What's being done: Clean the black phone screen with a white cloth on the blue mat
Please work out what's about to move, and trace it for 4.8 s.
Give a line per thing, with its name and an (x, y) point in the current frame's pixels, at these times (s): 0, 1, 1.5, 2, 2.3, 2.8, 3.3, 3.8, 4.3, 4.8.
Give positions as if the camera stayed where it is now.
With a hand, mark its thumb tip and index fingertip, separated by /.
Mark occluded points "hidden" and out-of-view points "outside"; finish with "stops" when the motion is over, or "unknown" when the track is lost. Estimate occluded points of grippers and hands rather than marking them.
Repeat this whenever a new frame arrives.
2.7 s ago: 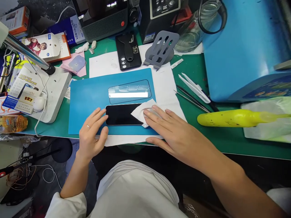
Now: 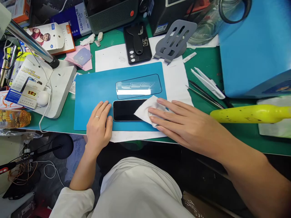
white cleaning cloth: (149, 111) (147, 109) (145, 103) (154, 110) (161, 111) (144, 117) (149, 112) (146, 114) (152, 113) (158, 112)
left hand: (110, 116)/(113, 103) (114, 121)/(123, 109) (146, 130)/(151, 113) (143, 125)/(152, 117) (154, 110)/(158, 109) (120, 120)/(131, 117) (115, 120)/(125, 117) (114, 119)/(122, 116) (112, 118)/(121, 115) (105, 116)/(112, 110)
right hand: (158, 125)/(143, 119) (153, 127)/(143, 117) (151, 125)/(144, 113) (170, 126)/(170, 107) (163, 125)/(159, 110) (145, 133)/(139, 117) (151, 130)/(141, 114) (153, 129)/(140, 116) (158, 127)/(144, 113) (162, 127)/(148, 113)

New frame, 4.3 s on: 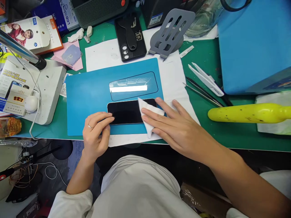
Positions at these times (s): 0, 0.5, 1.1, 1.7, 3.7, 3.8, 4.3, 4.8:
white cleaning cloth: (149, 115) (155, 114) (112, 113) (116, 116) (125, 122) (127, 122) (126, 128) (137, 130)
left hand: (107, 123)/(116, 120) (99, 122)/(106, 116) (95, 123)/(101, 115) (96, 126)/(101, 119) (98, 124)/(100, 124) (97, 126)/(99, 125) (129, 134)/(132, 124) (114, 123)/(118, 117)
right hand: (155, 129)/(140, 116) (159, 129)/(144, 116) (111, 133)/(106, 116) (118, 131)/(112, 115) (131, 136)/(123, 130) (139, 132)/(124, 129) (135, 132)/(121, 128) (146, 99)/(139, 87)

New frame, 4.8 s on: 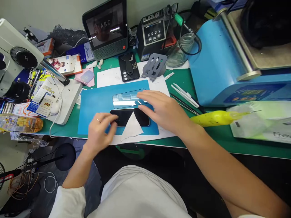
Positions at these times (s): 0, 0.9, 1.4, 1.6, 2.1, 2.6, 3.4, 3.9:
white cleaning cloth: (132, 128) (92, 111) stops
clear glass screen protector: (130, 99) (130, 100) (128, 119) (128, 120) stops
left hand: (115, 122)/(119, 118) (94, 112)/(94, 111) (121, 128)/(119, 111) (122, 129)/(119, 114) (121, 128)/(119, 113) (120, 131)/(118, 107) (118, 128)/(119, 110) (119, 128)/(119, 111)
right hand: (140, 107)/(135, 99) (138, 99)/(138, 93) (143, 119)/(140, 124) (144, 122)/(140, 127) (141, 128)/(135, 108) (143, 127)/(135, 113) (142, 127)/(132, 112) (142, 127)/(132, 112)

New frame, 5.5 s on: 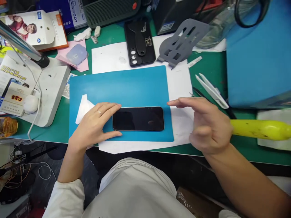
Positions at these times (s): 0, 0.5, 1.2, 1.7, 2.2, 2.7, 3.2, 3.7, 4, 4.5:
left hand: (123, 133)/(124, 106) (121, 129)/(124, 104) (121, 129)/(123, 105) (122, 130)/(124, 105) (123, 132)/(124, 105) (124, 133)/(124, 103) (122, 133)/(121, 102) (121, 128)/(119, 102) (120, 128)/(120, 102) (120, 127)/(122, 102)
right hand: (191, 132)/(176, 98) (159, 128)/(161, 97) (159, 128)/(158, 103) (159, 128)/(157, 103) (159, 130)/(158, 103) (159, 129)/(156, 104) (158, 128)/(154, 106) (130, 132)/(120, 124) (136, 127)/(126, 121) (164, 127)/(152, 121)

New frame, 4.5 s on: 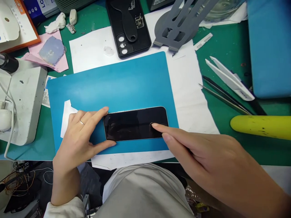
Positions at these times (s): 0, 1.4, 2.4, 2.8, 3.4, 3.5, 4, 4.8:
white cleaning cloth: (67, 117) (99, 133) (106, 139) (105, 135) (112, 129) (110, 126) (118, 134) (144, 125)
left hand: (113, 137)/(111, 108) (122, 152)/(119, 132) (128, 151)/(118, 128) (127, 148)/(119, 126) (133, 146)/(117, 118) (134, 147)/(118, 118) (143, 151)/(130, 122) (184, 159)/(160, 117)
right hand: (168, 137)/(151, 127) (178, 129)/(167, 107) (173, 130)/(163, 111) (173, 131)/(163, 112) (173, 132)/(163, 112) (174, 132)/(162, 112) (174, 134)/(157, 117) (184, 124)/(161, 108)

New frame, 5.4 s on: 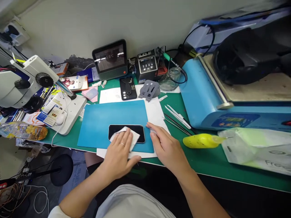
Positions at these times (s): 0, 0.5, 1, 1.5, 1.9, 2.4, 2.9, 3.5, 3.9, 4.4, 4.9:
white cleaning cloth: (126, 137) (117, 141) (138, 135) (136, 131) (136, 130) (119, 132) (115, 135) (115, 137) (113, 137) (132, 136) (137, 134)
left hand: (140, 157)/(133, 133) (132, 161)/(127, 137) (158, 154)/(146, 132) (151, 146)/(143, 127) (152, 148)/(145, 127) (134, 148)/(127, 128) (132, 154)/(121, 131) (131, 156)/(121, 133) (108, 151)/(118, 136) (147, 159)/(143, 138) (158, 153)/(145, 131)
right hand: (152, 133)/(145, 124) (150, 135)/(143, 125) (156, 134)/(147, 122) (156, 136)/(148, 123) (155, 136)/(149, 124) (151, 134)/(148, 124) (151, 136)/(153, 126) (150, 137)/(150, 126) (153, 134)/(150, 126) (154, 133)/(147, 126) (155, 132)/(147, 125)

